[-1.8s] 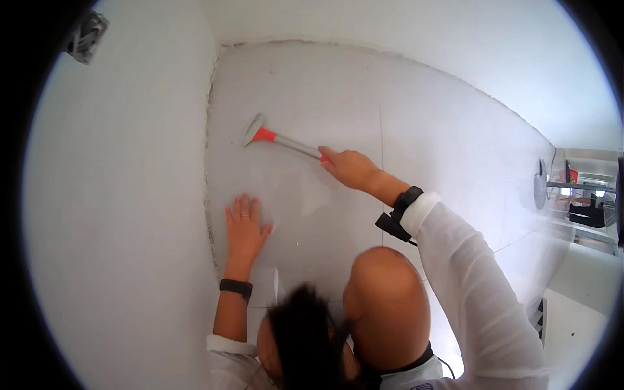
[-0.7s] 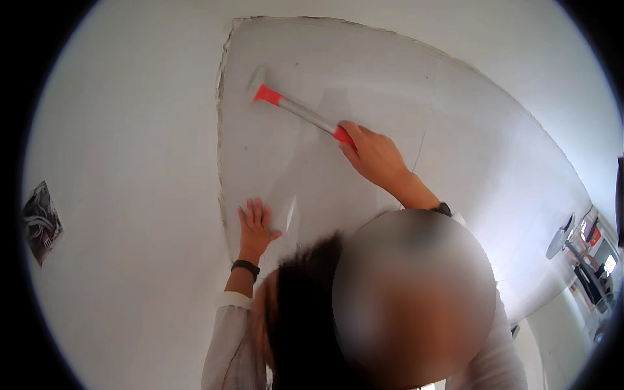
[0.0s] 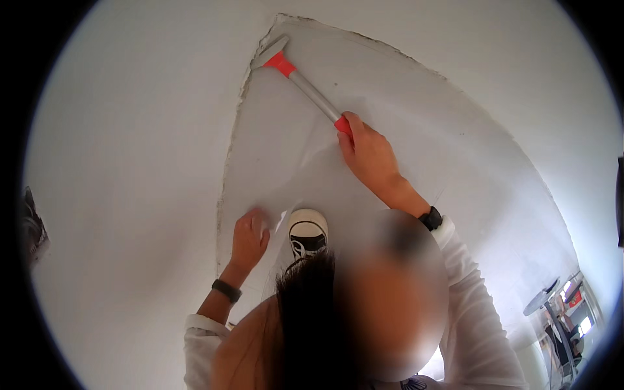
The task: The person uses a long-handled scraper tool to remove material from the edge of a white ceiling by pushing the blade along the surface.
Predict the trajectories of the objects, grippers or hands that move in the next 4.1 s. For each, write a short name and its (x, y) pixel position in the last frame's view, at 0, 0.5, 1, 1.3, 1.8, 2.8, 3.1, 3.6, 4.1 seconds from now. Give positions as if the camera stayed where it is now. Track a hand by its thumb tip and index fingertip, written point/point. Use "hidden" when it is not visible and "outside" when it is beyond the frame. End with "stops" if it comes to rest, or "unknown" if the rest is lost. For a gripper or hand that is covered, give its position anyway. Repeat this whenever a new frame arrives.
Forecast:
metal scraper with red handle: (311, 92) (316, 93) (317, 120) (326, 149) (317, 160) (341, 96) (346, 67) stops
left hand: (266, 231)/(262, 212) (277, 135)/(279, 122) (293, 116)/(290, 110) (307, 146)/(299, 141) (313, 166)/(323, 149) (332, 100)/(335, 90) (332, 72)/(332, 61) (335, 67)/(336, 57) (330, 71)/(336, 61)
right hand: (342, 136)/(348, 123) (347, 142)/(351, 124) (346, 164)/(350, 145) (367, 189)/(367, 170) (354, 180)/(354, 164) (389, 134)/(391, 122) (400, 89)/(400, 77) (393, 100)/(394, 88) (397, 101)/(394, 89)

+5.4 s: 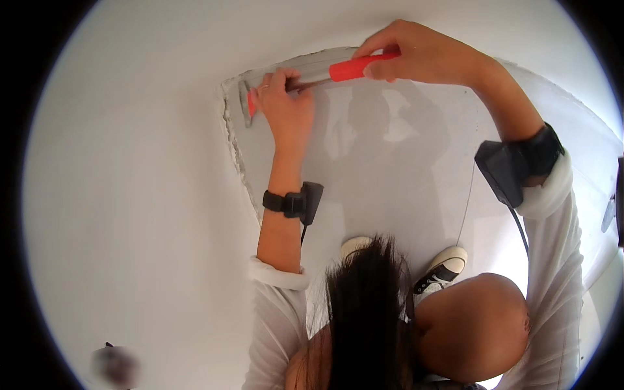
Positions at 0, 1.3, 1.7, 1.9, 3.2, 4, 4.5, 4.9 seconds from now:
metal scraper with red handle: (314, 78) (401, 93) (455, 126) (443, 144) (523, 153) (531, 148) (526, 140) (520, 138)
left hand: (302, 90)/(297, 78) (380, 92)/(387, 83) (438, 120)/(449, 115) (426, 134)/(439, 131) (421, 122)/(417, 116) (536, 141)/(523, 131) (531, 136)/(530, 123) (524, 137)/(527, 122)
right hand: (370, 74)/(363, 65) (462, 115)/(451, 102) (499, 169)/(492, 156) (473, 190)/(474, 196) (511, 175)/(503, 178) (522, 179)/(532, 172) (517, 156)/(506, 154) (509, 150)/(499, 148)

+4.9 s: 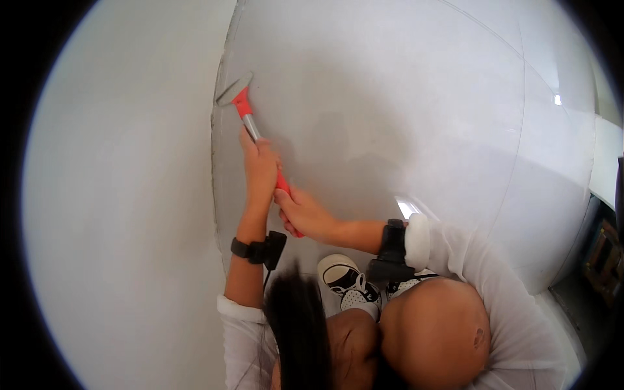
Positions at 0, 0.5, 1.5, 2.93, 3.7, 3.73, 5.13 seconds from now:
metal scraper with red handle: (263, 151) (267, 158) (304, 148) (310, 100) (290, 127) (292, 124) (303, 220)
left hand: (263, 138)/(247, 123) (264, 143)/(246, 126) (275, 152)/(269, 141) (308, 117)/(312, 94) (296, 130)/(293, 117) (301, 131)/(299, 117) (315, 219)/(314, 214)
right hand: (276, 189)/(278, 204) (276, 191)/(278, 206) (335, 163)/(335, 156) (335, 105)/(326, 96) (324, 134)/(318, 123) (329, 134)/(324, 124) (339, 231)/(335, 215)

